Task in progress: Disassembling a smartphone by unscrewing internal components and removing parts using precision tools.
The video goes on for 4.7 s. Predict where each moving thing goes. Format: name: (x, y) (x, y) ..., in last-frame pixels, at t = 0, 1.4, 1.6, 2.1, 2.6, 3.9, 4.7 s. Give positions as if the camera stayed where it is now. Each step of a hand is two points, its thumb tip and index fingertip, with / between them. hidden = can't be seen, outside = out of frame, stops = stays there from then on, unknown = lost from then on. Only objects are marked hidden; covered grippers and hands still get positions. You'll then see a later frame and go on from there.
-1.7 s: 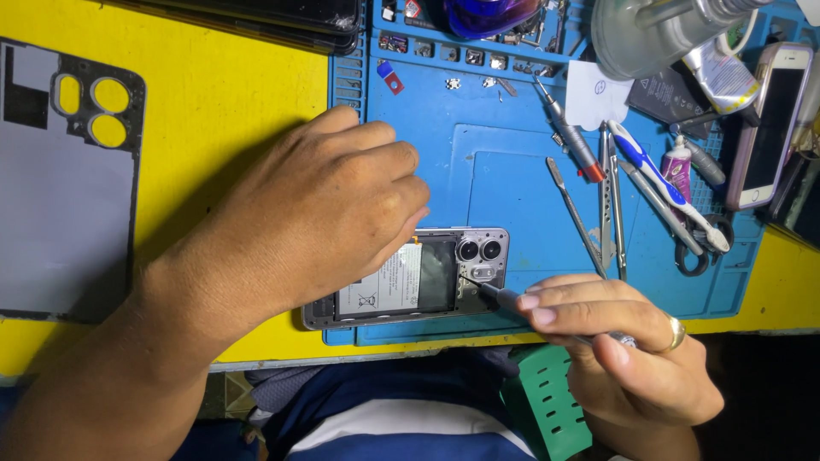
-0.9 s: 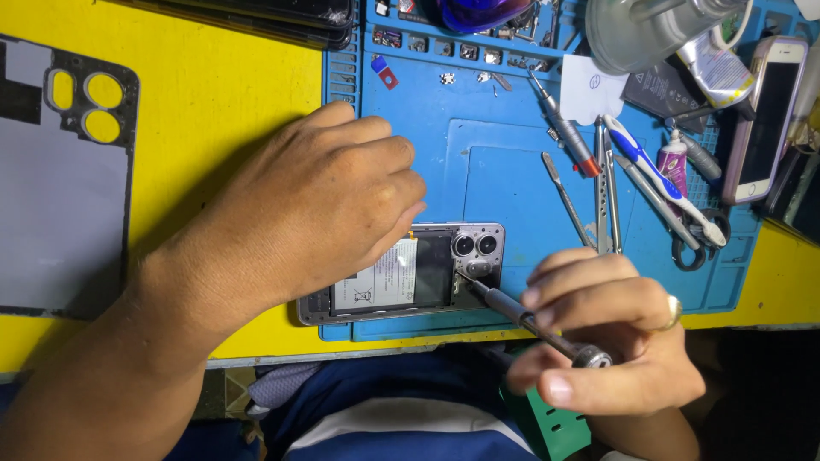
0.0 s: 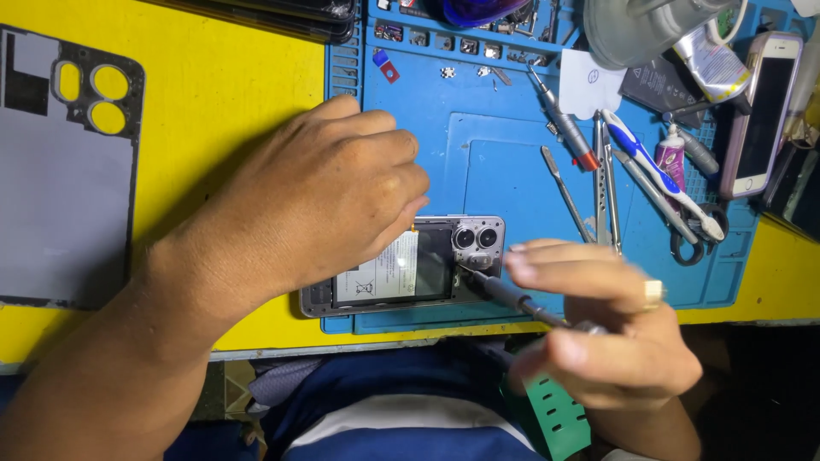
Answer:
opened smartphone with exposed battery: (401, 266) (401, 259) (401, 259) (406, 264) (413, 267) (381, 259) (405, 268)
grey precision screwdriver: (525, 303) (536, 320) (524, 331) (560, 316) (565, 297) (609, 169) (609, 169)
perforated metal tweezers: (600, 183) (600, 183) (600, 183) (600, 183) (600, 183) (615, 166) (536, 281)
left hand: (418, 191)/(378, 207) (463, 263)/(445, 296) (475, 265)/(456, 298) (448, 247)/(433, 280) (417, 200)/(402, 255) (477, 300)/(453, 303) (509, 288)/(493, 279)
right hand: (501, 371)/(553, 335) (625, 375)/(614, 381) (603, 380)/(596, 381) (610, 348)/(673, 351) (619, 327)/(697, 330) (601, 195)/(624, 169) (539, 308)/(518, 275)

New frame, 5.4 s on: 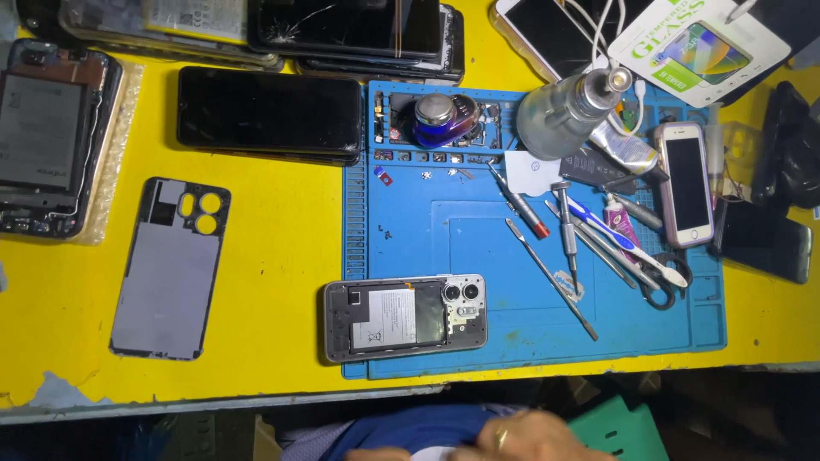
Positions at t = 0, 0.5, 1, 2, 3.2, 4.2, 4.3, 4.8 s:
perforated metal tweezers: (503, 331) (504, 342) (500, 295) (515, 277) (504, 272) (499, 270) stops
left hand: (380, 437)/(358, 456) outside (448, 348)/(413, 347) (453, 255)/(439, 266) (459, 260)/(436, 264) (458, 272)/(435, 281) (457, 273)/(435, 281) (457, 279)/(441, 280)
right hand: outside/(460, 439) (522, 351)/(509, 323) (526, 304)/(503, 290) (538, 283)/(522, 273) (524, 278)/(507, 268) (522, 278)/(501, 268) stops

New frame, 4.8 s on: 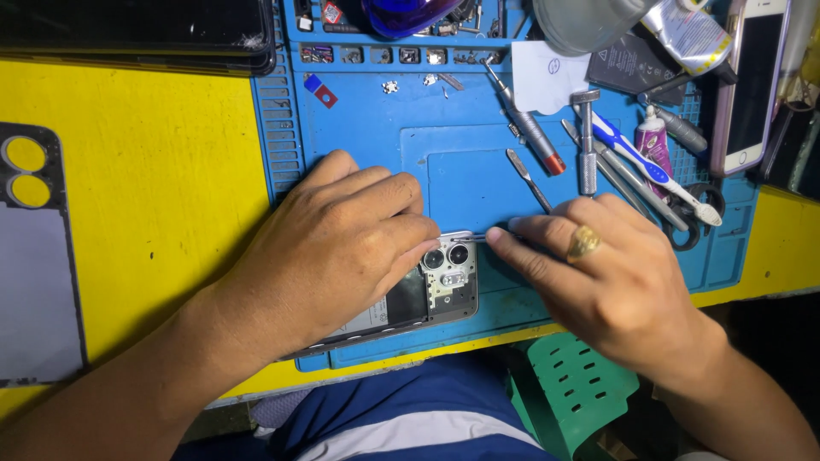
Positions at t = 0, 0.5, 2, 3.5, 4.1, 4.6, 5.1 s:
opened smartphone with exposed battery: (377, 291) (377, 293) (369, 294) (379, 293) (379, 293) (381, 290) (378, 318)
perforated metal tweezers: (493, 237) (494, 241) (476, 283) (516, 93) (548, 86) (553, 89) (577, 138)
left hand: (437, 245)/(414, 248) (440, 244)/(421, 243) (410, 236)/(373, 262) (337, 184)/(341, 173) (322, 177)/(277, 186) (287, 381)/(276, 280) (305, 394)/(300, 289)
right hand: (520, 249)/(492, 229) (520, 253)/(492, 235) (494, 309)/(467, 281) (512, 99)/(509, 79) (549, 84)/(538, 65) (548, 98)/(546, 61) (461, 265)/(433, 197)

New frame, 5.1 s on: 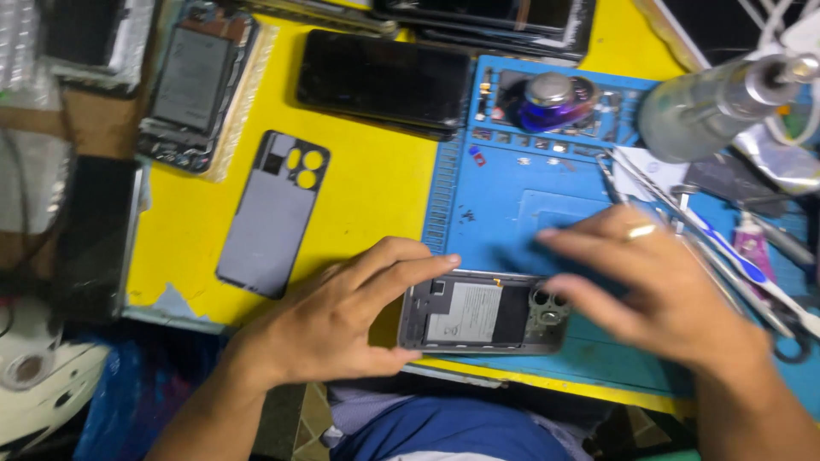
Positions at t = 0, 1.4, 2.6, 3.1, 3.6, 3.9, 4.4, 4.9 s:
opened smartphone with exposed battery: (484, 314) (470, 299) (465, 306) (464, 302) (460, 295) (460, 295) (457, 322) (462, 324)
grey precision screwdriver: (682, 215) (743, 242) (642, 308) (614, 295) (587, 289) stops
left hand: (417, 355)/(452, 261) (475, 361)/(512, 265) (528, 281)/(510, 282) (521, 275)/(501, 278) (487, 189)/(485, 188) (498, 195)/(497, 195) (566, 302)/(555, 302) (570, 317)/(577, 286)
right hand: (558, 288)/(546, 233) (702, 265)/(724, 256) (637, 319)/(736, 291) (601, 311)/(661, 280) (558, 313)/(619, 285) (589, 310)/(605, 294) (599, 310)/(616, 282) (587, 331)/(600, 277)

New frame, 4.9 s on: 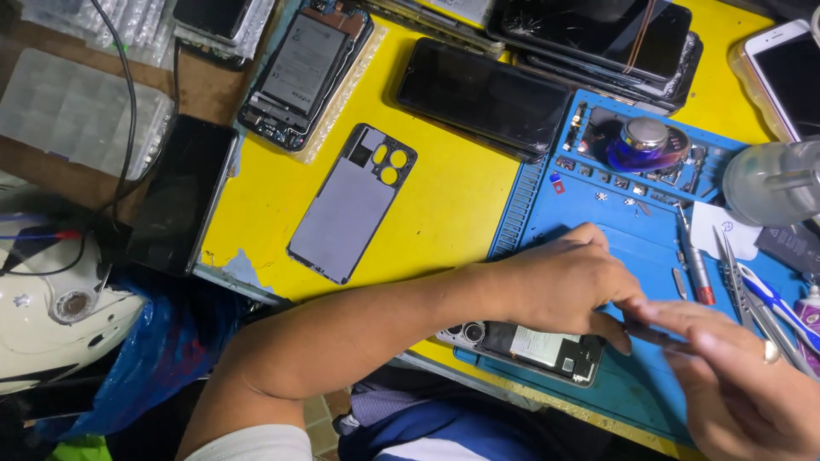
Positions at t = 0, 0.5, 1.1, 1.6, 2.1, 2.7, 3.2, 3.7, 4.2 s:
opened smartphone with exposed battery: (519, 343) (522, 329) (526, 328) (532, 321) (531, 320) (531, 320) (524, 335) (535, 335) (537, 349)
grey precision screwdriver: (660, 338) (673, 343) (716, 355) (704, 348) (691, 341) (686, 348) (714, 352) (679, 338) (675, 325)
left hand: (629, 356)/(637, 327) (600, 304)/(604, 304) (597, 322)/(589, 311) (607, 292)/(584, 315) (598, 242)/(579, 230) (583, 247)/(584, 238) (646, 344)/(676, 350) (664, 346)/(665, 343) (630, 334)/(645, 336)
right hand: (653, 373)/(688, 324) (706, 357)/(697, 348) (675, 377)/(737, 351) (702, 367)/(794, 357) (642, 353)/(747, 342) (658, 349)/(702, 350) (692, 363)/(702, 353) (637, 355)/(703, 341) (675, 356)/(691, 334)

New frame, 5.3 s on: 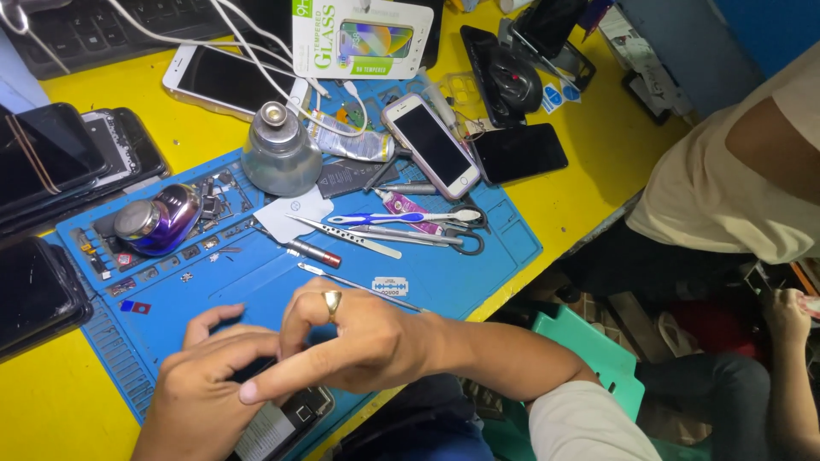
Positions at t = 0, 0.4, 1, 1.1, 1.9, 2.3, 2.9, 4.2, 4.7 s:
opened smartphone with exposed battery: (263, 428) (262, 425) (260, 437) (260, 441) (220, 446) (220, 446) (220, 446) hidden hidden
grey precision screwdriver: (259, 366) (279, 356) (308, 342) (313, 339) (326, 355) (322, 353) (299, 378) hidden hidden
left hand: (291, 362)/(287, 355) (284, 371)/(278, 358) (304, 362)/(281, 368) (295, 354)/(280, 371) (162, 338)/(152, 343) (107, 337)/(87, 361) (207, 364)/(206, 342) (287, 378)/(283, 388) unknown
right hand: (282, 378)/(252, 389) (303, 348)/(255, 369) (340, 341)/(299, 357) (357, 326)/(327, 318) (339, 364)/(319, 330) (336, 362)/(320, 332) (311, 392)/(290, 392) (327, 431)/(280, 422) unknown

